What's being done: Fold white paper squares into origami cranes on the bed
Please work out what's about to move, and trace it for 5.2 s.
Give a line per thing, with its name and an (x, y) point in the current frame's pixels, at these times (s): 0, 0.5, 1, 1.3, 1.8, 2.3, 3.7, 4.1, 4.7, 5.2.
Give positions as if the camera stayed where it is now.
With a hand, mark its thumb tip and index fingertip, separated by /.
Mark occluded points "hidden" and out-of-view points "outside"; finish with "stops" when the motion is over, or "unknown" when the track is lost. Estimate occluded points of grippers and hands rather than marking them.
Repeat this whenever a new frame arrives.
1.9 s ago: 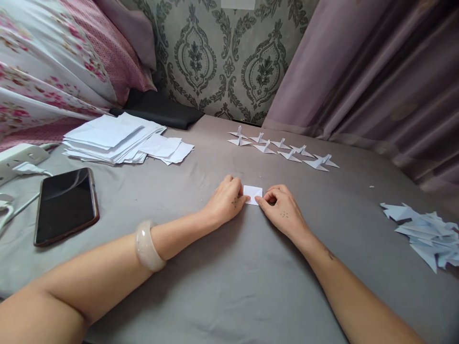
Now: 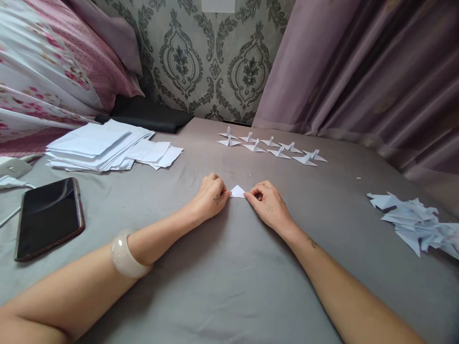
white origami paper square: (237, 192) (239, 191) (237, 192) (238, 192) (241, 193) (248, 192) (248, 198) (249, 198) (252, 188) (245, 182)
left hand: (229, 192)/(224, 195) (227, 201)/(234, 204) (218, 207)/(222, 211) (219, 204)/(221, 211) (231, 196)/(231, 195) (235, 193)/(242, 193) (243, 189)/(240, 184) (243, 189)/(241, 183) (250, 201)/(249, 181) (243, 185)/(243, 178)
right hand: (247, 193)/(250, 200) (247, 200)/(234, 197) (250, 204)/(239, 198) (255, 204)/(245, 204) (262, 198)/(250, 194) (247, 199)/(246, 188) (260, 192)/(246, 188) (262, 192)/(248, 191) (251, 197)/(250, 187) (246, 196)/(244, 189)

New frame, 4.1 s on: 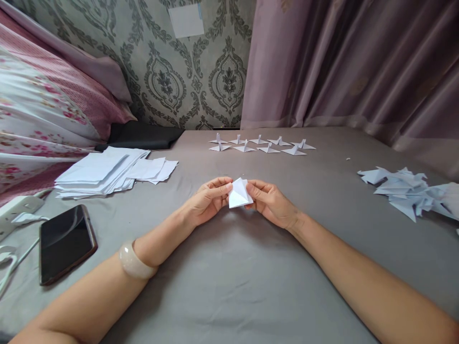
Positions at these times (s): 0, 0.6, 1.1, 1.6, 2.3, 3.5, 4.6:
white origami paper square: (240, 194) (242, 185) (235, 180) (243, 188) (243, 187) (235, 178) (235, 193)
left hand: (233, 186)/(232, 182) (241, 196)/(239, 179) (233, 183)/(234, 177) (241, 193)/(240, 182) (242, 193)/(241, 182) (232, 178)/(233, 177) (243, 195)/(243, 190)
right hand: (249, 186)/(238, 188) (242, 192)/(241, 184) (237, 193)/(237, 187) (243, 181)/(243, 184) (245, 181)/(241, 183) (234, 199)/(233, 188) (247, 196)/(239, 193)

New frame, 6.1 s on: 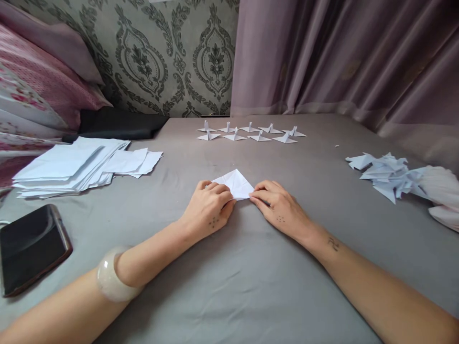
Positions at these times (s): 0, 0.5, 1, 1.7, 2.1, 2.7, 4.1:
left hand: (234, 200)/(232, 205) (234, 194)/(226, 200) (228, 191)/(220, 201) (244, 213)/(241, 212) (266, 294)/(229, 271) (259, 242)/(236, 247) (235, 201)/(226, 196)
right hand: (254, 198)/(248, 200) (254, 193)/(254, 198) (256, 193)/(252, 197) (270, 199)/(254, 191) (269, 197)/(254, 190) (256, 197)/(250, 198) (256, 201)/(240, 200)

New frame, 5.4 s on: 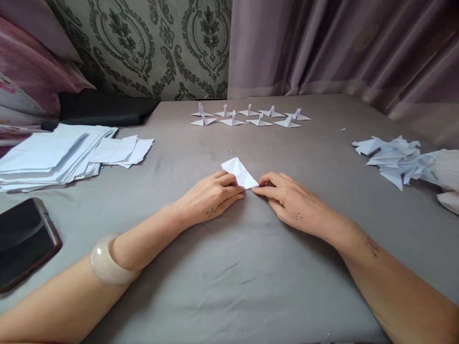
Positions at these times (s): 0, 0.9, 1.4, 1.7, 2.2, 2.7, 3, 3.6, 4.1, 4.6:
white origami paper square: (240, 174) (239, 173) (231, 167) (237, 174) (238, 172) (239, 172) (239, 173) (246, 171) stops
left hand: (241, 196)/(247, 192) (241, 194)/(242, 193) (226, 176)/(228, 152) (235, 190)/(235, 192) (240, 183)/(237, 185) (244, 184)/(237, 185) (232, 187)/(233, 184) (240, 184)/(241, 181) (245, 197)/(252, 193) (250, 202)/(254, 192)
right hand: (270, 196)/(250, 196) (254, 187)/(258, 186) (258, 178)/(251, 179) (261, 187)/(257, 193) (257, 189)/(256, 193) (260, 190)/(253, 189) (261, 193)/(245, 194) (259, 194)/(244, 194) (277, 198)/(261, 202) (263, 186)/(261, 185)

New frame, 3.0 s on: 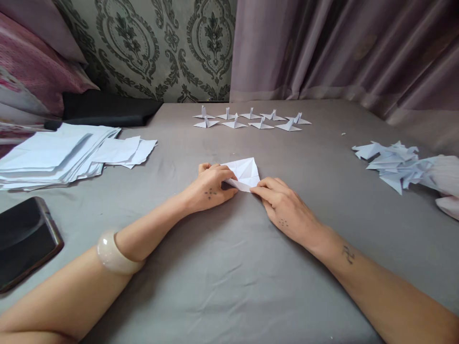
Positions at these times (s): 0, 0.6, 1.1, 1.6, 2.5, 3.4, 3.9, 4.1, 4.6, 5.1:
white origami paper square: (242, 175) (249, 173) (251, 175) (250, 174) (245, 178) (250, 176) (255, 175) (256, 175) (257, 176) (248, 173)
left hand: (235, 189)/(236, 186) (243, 186)/(244, 184) (248, 199)/(255, 195) (253, 204)/(256, 194) (244, 194)/(238, 198) (242, 181)/(242, 165) (249, 193)/(253, 190) (252, 199)/(259, 193) (254, 204)/(264, 195) (240, 178)/(240, 155)
right hand: (264, 196)/(248, 196) (262, 197)/(247, 196) (280, 201)/(264, 204) (266, 189)/(263, 187) (265, 193)/(262, 197) (268, 198)/(254, 194) (270, 201)/(256, 199) (274, 204)/(260, 204) (277, 202)/(268, 210) (268, 183)/(262, 186)

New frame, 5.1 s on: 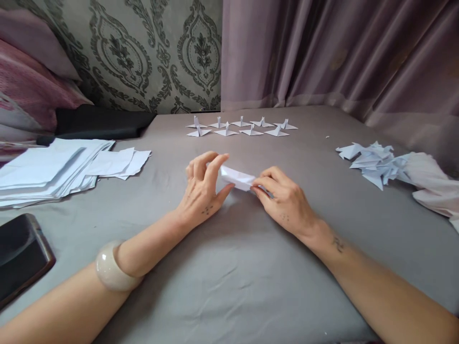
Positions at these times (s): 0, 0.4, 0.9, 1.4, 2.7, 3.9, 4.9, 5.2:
white origami paper square: (237, 178) (238, 181) (238, 180) (238, 180) (244, 180) (236, 180) (242, 182) (242, 192)
left hand: (230, 183)/(229, 161) (237, 201)/(234, 203) (240, 193)/(238, 185) (230, 187)/(230, 173) (238, 200)/(243, 195) (225, 175)/(224, 181) (234, 186)/(234, 184) (238, 189)/(238, 192)
right hand: (258, 186)/(252, 189) (256, 198)/(256, 203) (255, 195)/(250, 196) (256, 200)/(240, 199) (252, 195)/(253, 191) (244, 192)/(249, 185) (251, 185)/(249, 183) (248, 189)/(247, 190)

